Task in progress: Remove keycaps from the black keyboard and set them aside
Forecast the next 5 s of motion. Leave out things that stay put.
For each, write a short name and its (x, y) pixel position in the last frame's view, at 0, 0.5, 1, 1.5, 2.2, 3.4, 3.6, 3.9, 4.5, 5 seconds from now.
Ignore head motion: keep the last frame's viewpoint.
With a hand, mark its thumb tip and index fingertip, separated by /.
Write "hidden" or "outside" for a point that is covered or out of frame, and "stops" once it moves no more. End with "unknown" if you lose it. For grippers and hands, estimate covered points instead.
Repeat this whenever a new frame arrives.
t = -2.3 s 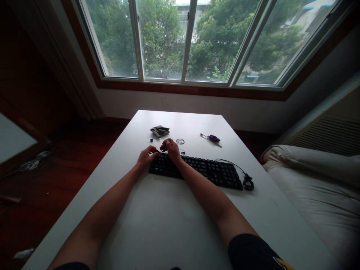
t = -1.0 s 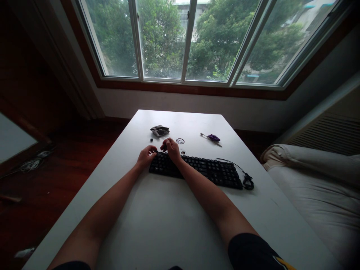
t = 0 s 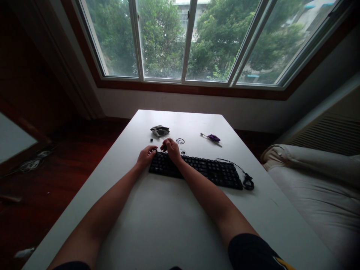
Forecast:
black keycap: (157, 151) (158, 151) (158, 151) (158, 150) (153, 147) (155, 140) (154, 139) (154, 139) (152, 140) (150, 139)
left hand: (155, 151)/(158, 148) (157, 152)/(160, 149) (157, 154)/(160, 149) (156, 153)/(160, 149) (153, 150)/(154, 146) (155, 142)/(156, 138) (155, 141)/(156, 139) (154, 141)/(156, 139) (151, 141)/(155, 139) (149, 140)/(152, 138)

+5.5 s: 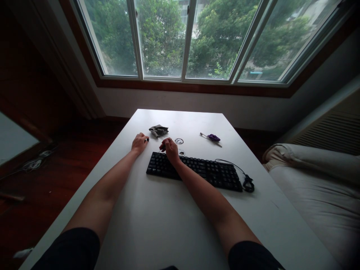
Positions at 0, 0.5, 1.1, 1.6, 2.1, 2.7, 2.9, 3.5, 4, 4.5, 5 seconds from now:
left hand: (147, 141)/(150, 139) (147, 141)/(150, 139) (145, 141)/(148, 139) (145, 140)/(148, 138) (144, 140)/(147, 138) (144, 139)/(148, 137) (146, 140)/(150, 137) (147, 140)/(149, 139) (146, 141)/(148, 139) (157, 154)/(159, 152) (157, 157)/(158, 154)

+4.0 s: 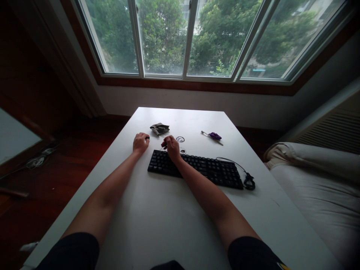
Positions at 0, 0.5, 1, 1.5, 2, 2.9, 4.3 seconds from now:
left hand: (148, 139)/(149, 137) (158, 152)/(160, 150) stops

